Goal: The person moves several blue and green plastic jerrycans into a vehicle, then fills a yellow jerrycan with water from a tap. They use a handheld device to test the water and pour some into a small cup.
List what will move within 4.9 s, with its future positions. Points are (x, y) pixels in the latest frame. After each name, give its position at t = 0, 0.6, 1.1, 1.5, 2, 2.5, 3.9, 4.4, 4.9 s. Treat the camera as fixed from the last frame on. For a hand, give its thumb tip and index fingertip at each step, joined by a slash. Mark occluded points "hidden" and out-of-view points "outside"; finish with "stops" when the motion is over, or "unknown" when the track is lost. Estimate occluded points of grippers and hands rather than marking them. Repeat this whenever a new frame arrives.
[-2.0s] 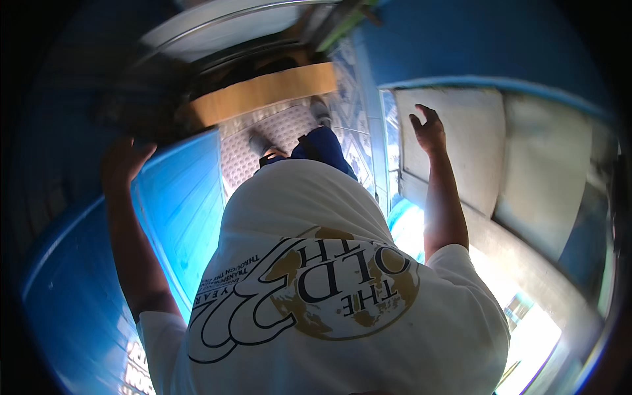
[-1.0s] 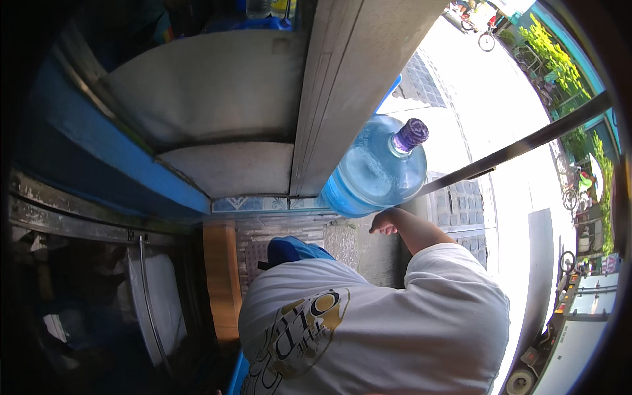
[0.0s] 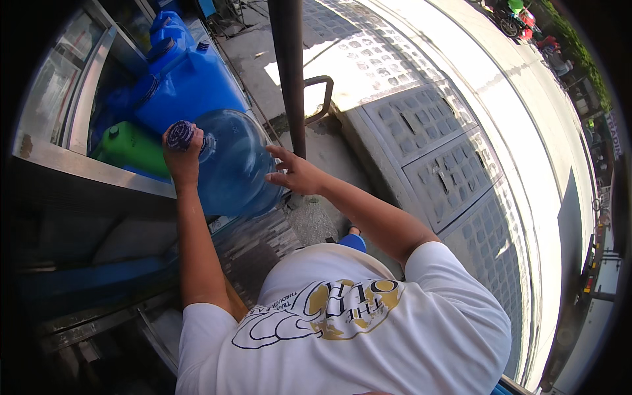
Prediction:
left hand: (198, 129)/(183, 124) (174, 161)/(167, 162) (178, 195)/(169, 199) (277, 238)/(268, 251) (220, 24)/(207, 29) (172, 33)/(151, 34) outside/(158, 5) (165, 1)/(151, 3) outside/(151, 3)
right hand: (266, 178)/(270, 144) (337, 53)/(326, 47) (288, 69)/(278, 67) (254, 33)/(247, 34) (250, 27)/(245, 31) (169, 16)/(169, 25) (159, 1)/(162, 5) (153, 2)/(154, 6) (152, 0)/(156, 3)

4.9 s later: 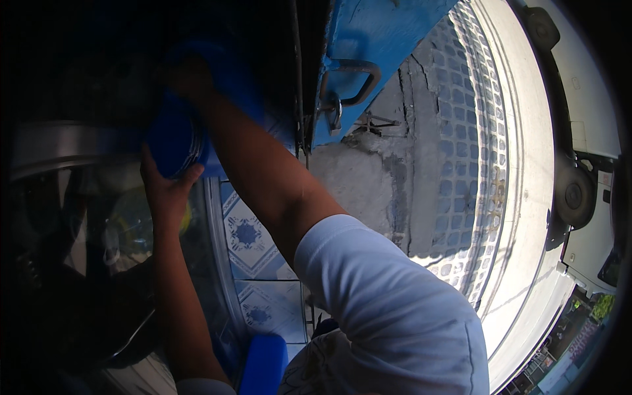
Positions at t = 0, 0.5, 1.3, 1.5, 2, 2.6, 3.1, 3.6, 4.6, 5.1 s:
blue plastic jerrycan: (205, 109) (215, 93) (242, 55) stops
blue plastic jerrycan: (264, 365) (264, 365) (264, 365) (258, 383) (257, 386) (260, 373) (259, 303) (235, 182) (233, 166) (232, 166)
left hand: (200, 164)/(146, 142) (206, 146)/(153, 119) (231, 341)/(209, 334) outside outside outside (240, 320)/(236, 326) (206, 152)/(201, 161) (206, 127)/(200, 137) (202, 133)/(197, 144)
right hand: (153, 71)/(177, 66) (166, 56)/(189, 50) (358, 263)/(354, 247) (385, 259)/(383, 243) (359, 269)/(356, 255) (357, 269)/(355, 256) (269, 144)/(279, 112) (198, 42)/(224, 18) (211, 48)/(221, 21) (196, 45)/(207, 20)

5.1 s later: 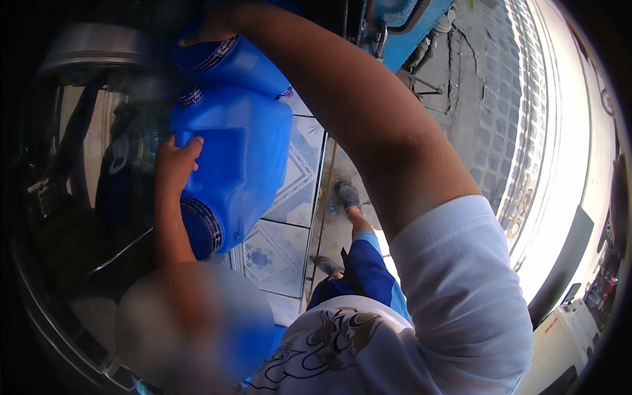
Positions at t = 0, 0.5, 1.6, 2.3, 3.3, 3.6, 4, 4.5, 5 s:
blue plastic jerrycan: (232, 163) (232, 163) (235, 188) (235, 179) (260, 165) (254, 155) (258, 153) (260, 158) (260, 158)
left hand: (200, 138)/(198, 145) (202, 137)/(201, 144) (257, 366)/(244, 371) (185, 235)/(174, 226) (167, 133)/(164, 123) (169, 134)/(155, 127) (168, 142)/(157, 136) (165, 147)/(155, 143) (167, 149)/(154, 139)
right hand: (183, 46)/(197, 7) (185, 60)/(197, 21) (259, 162)/(236, 143) (219, 163)/(217, 148) (348, 164)/(343, 150) (353, 151)/(342, 137) (351, 138)/(341, 128) (357, 133)/(344, 127) (350, 134)/(338, 129)

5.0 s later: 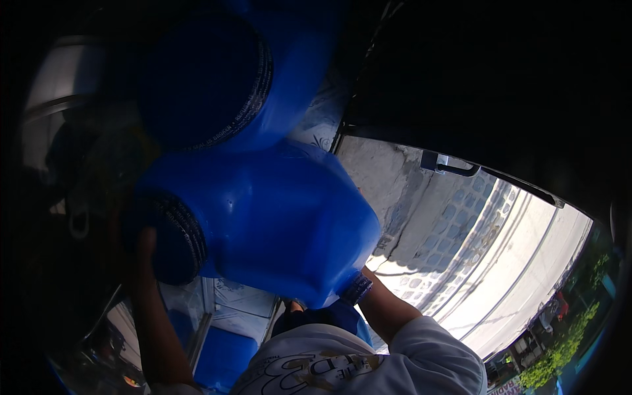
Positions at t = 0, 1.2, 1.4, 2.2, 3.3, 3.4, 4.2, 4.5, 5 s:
blue plastic jerrycan: (259, 225) (221, 315) stops
blue plastic jerrycan: (224, 357) (226, 359) (226, 356) (231, 362) (237, 309) (239, 305) (239, 285) (245, 282) (236, 319)
left hand: (146, 230)/(123, 196) (224, 380)/(218, 389) (224, 379)/(221, 384) (234, 376)/(226, 375) (243, 340)/(247, 322) (250, 346)/(245, 318) (242, 300)/(244, 262) (249, 296)/(237, 266) (204, 356)/(202, 358)
right hand: (369, 225)/(348, 197) (355, 256)/(360, 240) (336, 265)/(339, 249) (308, 322)/(305, 309) (341, 317)/(321, 280) (351, 307)/(319, 276) (353, 282)/(324, 241) (356, 267)/(332, 229) (323, 304)/(325, 273)

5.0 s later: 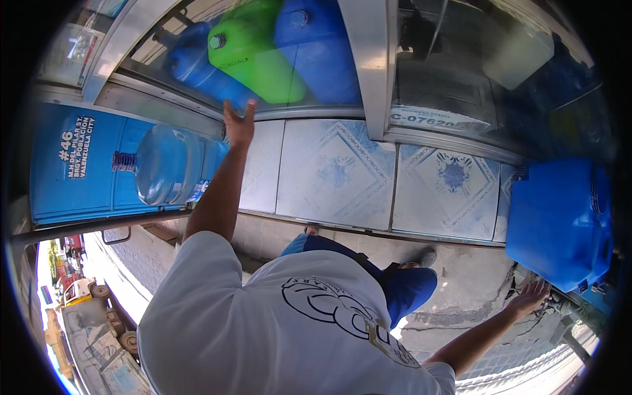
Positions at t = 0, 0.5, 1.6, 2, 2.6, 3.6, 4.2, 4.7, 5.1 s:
green plastic jerrycan: (255, 54) (255, 54) (249, 67) (231, 141) (258, 174) (492, 218) (530, 209) (520, 206) (514, 208)
aluminium-framed sliding glass window: (252, 59) (221, 69) (385, 52) stops
left hand: (257, 107)/(232, 104) (167, 81)/(180, 86) (236, 79)/(235, 39) (196, 188)/(193, 149) (229, 180)/(256, 173) (458, 177)/(449, 193) unknown
right hand: (546, 291)/(545, 280) (291, 136)/(298, 114) (315, 205)/(324, 189) (205, 145)/(224, 113) (211, 191)/(220, 156) (531, 235)/(544, 228) (568, 221)/(575, 216) (566, 215)/(587, 210) (381, 220)/(395, 199)

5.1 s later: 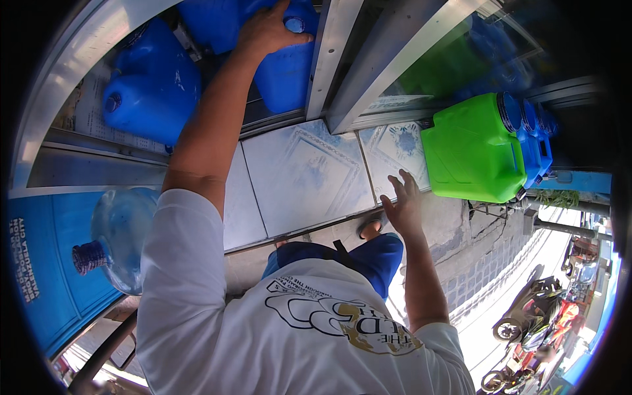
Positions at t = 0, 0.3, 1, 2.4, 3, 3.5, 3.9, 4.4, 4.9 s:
blue plastic jerrycan: (286, 59) (285, 62) (245, 66) (232, 142) (228, 198) (229, 201) (223, 203) stops
left hand: (300, 42)/(290, 6) (303, 41)/(293, 4) (239, 63)/(226, 23) (248, 203)/(236, 149) (192, 211)/(174, 189) (145, 74)/(116, 72) (137, 78)/(121, 64) (149, 73)/(124, 62) (150, 93)/(136, 63)
right hand: (386, 197)/(393, 176) (370, 237)/(376, 218) (347, 238)/(351, 221) (248, 152)/(257, 125) (220, 224)/(230, 192) (219, 243)/(221, 202) (234, 289)/(227, 233) (244, 294)/(219, 239) (223, 278)/(210, 213)

